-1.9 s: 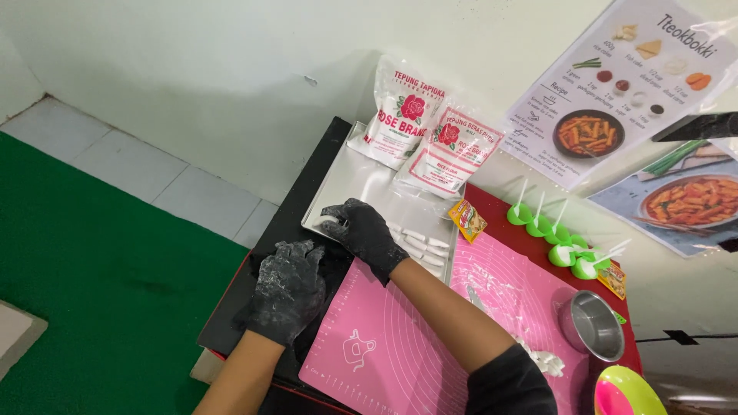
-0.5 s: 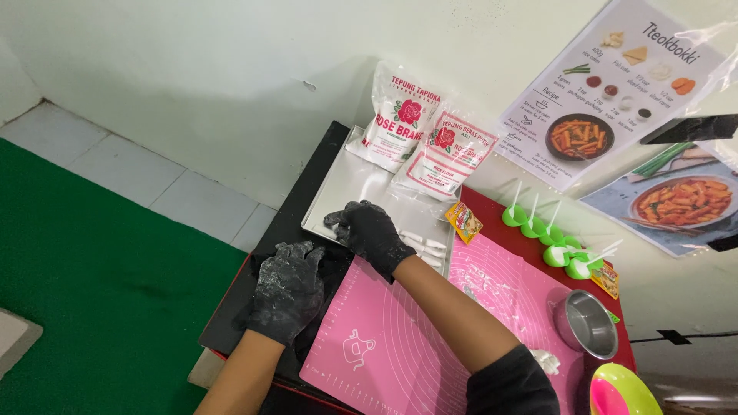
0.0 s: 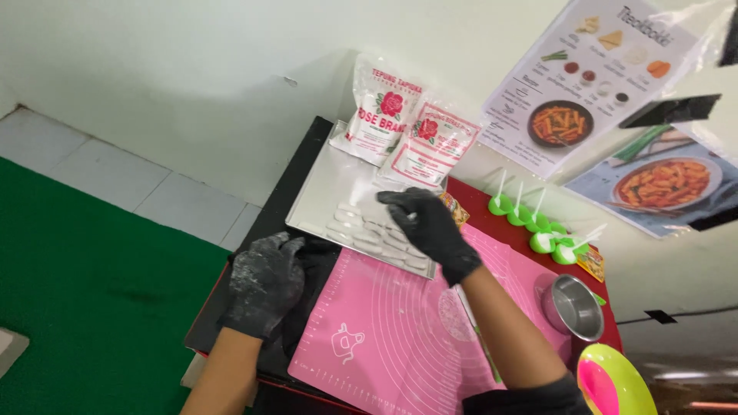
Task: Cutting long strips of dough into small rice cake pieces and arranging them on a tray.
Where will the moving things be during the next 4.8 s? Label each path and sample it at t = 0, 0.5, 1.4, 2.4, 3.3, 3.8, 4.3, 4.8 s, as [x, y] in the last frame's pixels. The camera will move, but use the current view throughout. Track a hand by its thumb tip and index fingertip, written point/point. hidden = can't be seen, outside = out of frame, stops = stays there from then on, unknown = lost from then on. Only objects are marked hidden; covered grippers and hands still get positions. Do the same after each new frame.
green-handled knife: [480, 337] [480, 337] [480, 337] [480, 337] [480, 337] [478, 347] [481, 331] [466, 238]
left hand: [295, 265]/[302, 241] [309, 264]/[309, 224] [494, 249]/[471, 232] [466, 299]/[463, 292] [471, 308]/[464, 302] [473, 332]/[480, 321] [467, 308]/[471, 297] [449, 250]/[444, 244]
right hand: [385, 206]/[378, 202] [545, 277]/[542, 264] [485, 343]/[503, 335] [502, 324]/[524, 315] [489, 322]/[486, 313] [502, 356]/[501, 329] [492, 342]/[491, 325] [496, 332]/[494, 322]

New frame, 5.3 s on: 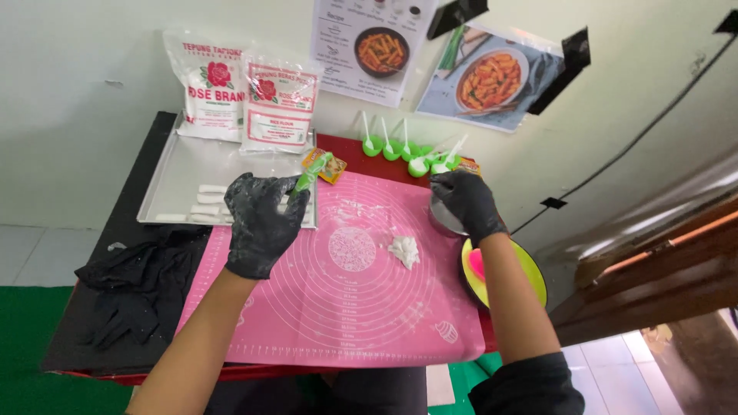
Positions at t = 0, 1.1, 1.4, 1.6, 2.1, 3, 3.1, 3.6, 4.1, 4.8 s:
green-handled knife: [314, 171] [262, 174] [264, 174] [260, 172] [254, 173] [259, 173] [257, 169] [258, 174] [258, 168] [262, 176]
small green cup with white spoon: [372, 146] [372, 146] [372, 146] [372, 146] [372, 146] [372, 146] [372, 146] [371, 148] [365, 147] [357, 145]
left hand: [301, 188]/[289, 184] [251, 192]/[245, 189] [254, 194]/[245, 190] [253, 192]/[238, 185] [249, 191]/[224, 178] [251, 203]/[229, 178] [247, 186]/[225, 169] [257, 198]/[238, 187] [243, 188]/[220, 169] [263, 200]/[242, 189]
right hand: [431, 186]/[431, 180] [419, 190]/[423, 185] [421, 189]/[425, 184] [420, 188]/[425, 183] [417, 186]/[424, 180] [419, 159]/[423, 157] [406, 155]/[406, 151] [374, 157]/[374, 153] [367, 154]/[366, 150] [374, 142]/[373, 138]

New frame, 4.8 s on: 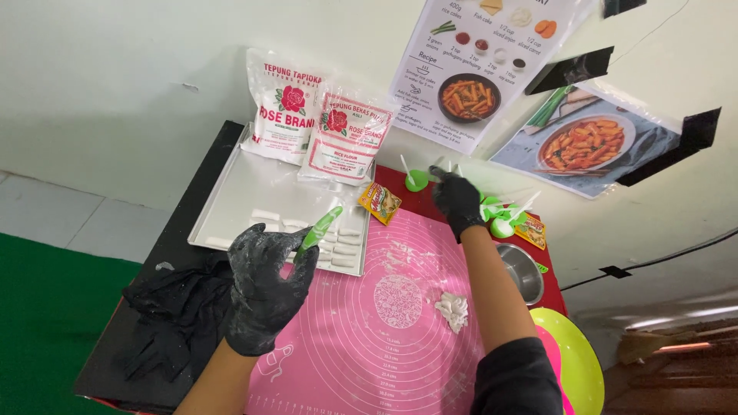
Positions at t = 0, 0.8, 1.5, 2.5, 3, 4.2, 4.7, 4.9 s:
small green cup with white spoon: [473, 196] [473, 196] [473, 196] [461, 190] [457, 188] [460, 196] stops
right hand: [435, 184]/[434, 177] [435, 196]/[437, 196] [490, 165]/[489, 162] [455, 196]/[461, 192] [462, 198]/[465, 193] [463, 184]/[462, 177] [498, 172]/[497, 171] [498, 194]/[501, 189]

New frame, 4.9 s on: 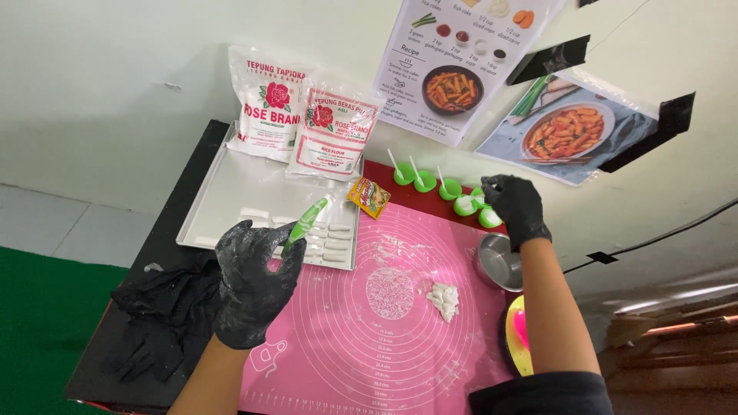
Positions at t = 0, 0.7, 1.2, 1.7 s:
green-handled knife: [310, 217] [327, 224] [339, 232] [343, 234]
clump of white dough scraps: [444, 300] [436, 297] [445, 288] [421, 293]
left hand: [305, 240]/[277, 228] [324, 242]/[305, 231] [333, 246]/[321, 236] [333, 248]/[323, 249]
right hand: [484, 186]/[486, 181] [425, 294]/[443, 272] [433, 275]/[441, 267] [413, 286]/[421, 267]

